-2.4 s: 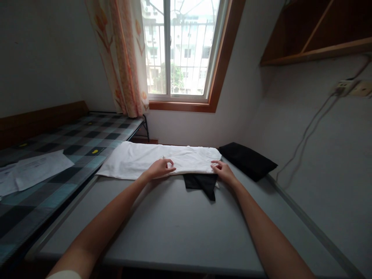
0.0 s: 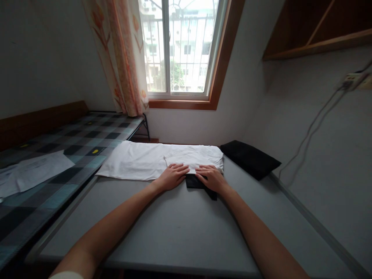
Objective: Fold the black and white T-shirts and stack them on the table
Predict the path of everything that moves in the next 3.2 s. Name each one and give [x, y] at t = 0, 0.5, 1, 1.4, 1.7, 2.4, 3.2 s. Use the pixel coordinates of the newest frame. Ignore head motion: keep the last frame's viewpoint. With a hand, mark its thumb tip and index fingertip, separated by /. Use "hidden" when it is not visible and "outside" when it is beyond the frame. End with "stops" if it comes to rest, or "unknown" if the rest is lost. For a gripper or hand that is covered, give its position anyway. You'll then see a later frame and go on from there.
black T-shirt with white logo: [198, 184] [198, 184] [198, 184] [201, 186] [203, 189] [205, 194] [207, 204]
left hand: [186, 177]/[191, 171] [166, 158]/[167, 153] [162, 162]/[161, 155] [163, 164]/[160, 156] [163, 168]/[160, 158] [156, 162]/[155, 158] [152, 158]/[150, 151]
right hand: [197, 175]/[192, 173] [210, 168]/[208, 164] [205, 173]/[206, 164] [206, 176]/[207, 166] [208, 180]/[209, 169] [210, 172]/[210, 171] [206, 161]/[206, 154]

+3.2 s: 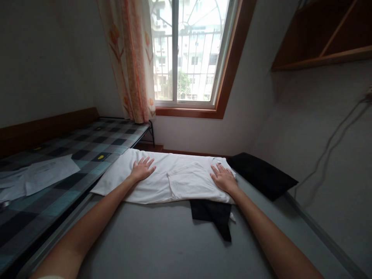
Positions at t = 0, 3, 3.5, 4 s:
white T-shirt: [169, 176] [165, 189] [165, 182] [164, 166]
left hand: [155, 167]/[153, 159] [64, 187]/[73, 181] unknown
right hand: [211, 174]/[211, 166] [231, 220]/[225, 208] [238, 214]/[232, 213] [225, 168]/[222, 167]

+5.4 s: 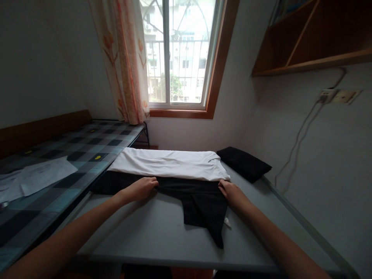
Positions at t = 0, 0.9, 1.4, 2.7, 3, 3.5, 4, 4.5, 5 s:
white T-shirt: [169, 164] [170, 173] [170, 173] [169, 172] [170, 173] stops
black T-shirt with white logo: [174, 188] [171, 213] [171, 213] [171, 213] [171, 213] [171, 213] [171, 213] [171, 214] [171, 220]
left hand: [151, 188]/[158, 190] [132, 169]/[133, 166] [119, 169]/[112, 168] unknown
right hand: [219, 185]/[219, 189] [228, 183]/[231, 186] [223, 178]/[224, 178] [226, 179]/[226, 183] [221, 178]/[221, 172] [204, 189]/[203, 178] [204, 188]/[203, 177] [201, 172]/[202, 166] [200, 176]/[201, 169]

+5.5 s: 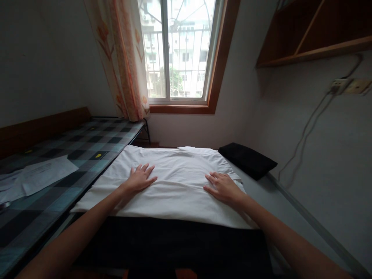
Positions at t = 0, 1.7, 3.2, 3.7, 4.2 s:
black T-shirt with white logo: [173, 244] hidden hidden hidden [184, 227]
left hand: [156, 177]/[154, 167] [162, 168]/[162, 162] stops
right hand: [204, 186]/[205, 177] [201, 141]/[200, 138] [196, 144]/[200, 146] [198, 138]/[196, 137] [207, 180]/[196, 177]

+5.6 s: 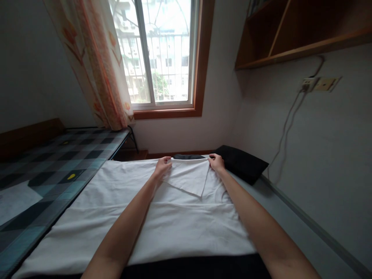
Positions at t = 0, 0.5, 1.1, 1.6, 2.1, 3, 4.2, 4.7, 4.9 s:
right hand: [209, 158]/[209, 156] [202, 177]/[199, 174] [202, 173]/[200, 171] [201, 183]/[202, 186] [201, 180]/[205, 186] [196, 175]/[196, 168] [197, 170]/[196, 164] [197, 167]/[197, 164] [202, 158]/[200, 158]

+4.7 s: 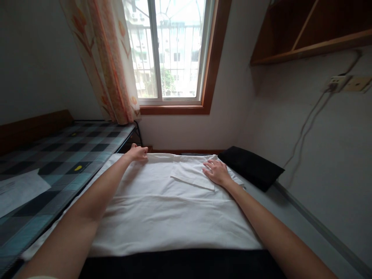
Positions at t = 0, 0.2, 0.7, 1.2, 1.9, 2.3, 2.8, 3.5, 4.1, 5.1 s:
white T-shirt: [161, 197] [162, 198] [161, 197] [160, 200] [160, 209] [160, 208] [158, 209] [158, 209] [162, 207] [163, 206]
left hand: [146, 158]/[146, 156] [131, 159]/[131, 157] [108, 160]/[109, 161] [85, 162]/[88, 162] [65, 178]/[70, 176] [70, 199]/[74, 198] [152, 203]/[155, 198] [175, 201]/[176, 202] [159, 201]/[162, 199] [62, 205]/[71, 201]
right hand: [205, 168]/[204, 164] [210, 159]/[208, 158] [214, 155]/[212, 156] [221, 154]/[219, 154] [237, 182]/[234, 181] [238, 196]/[235, 194] [238, 196]/[234, 194] [240, 200]/[234, 199] [201, 180]/[200, 173] [198, 185]/[198, 175]

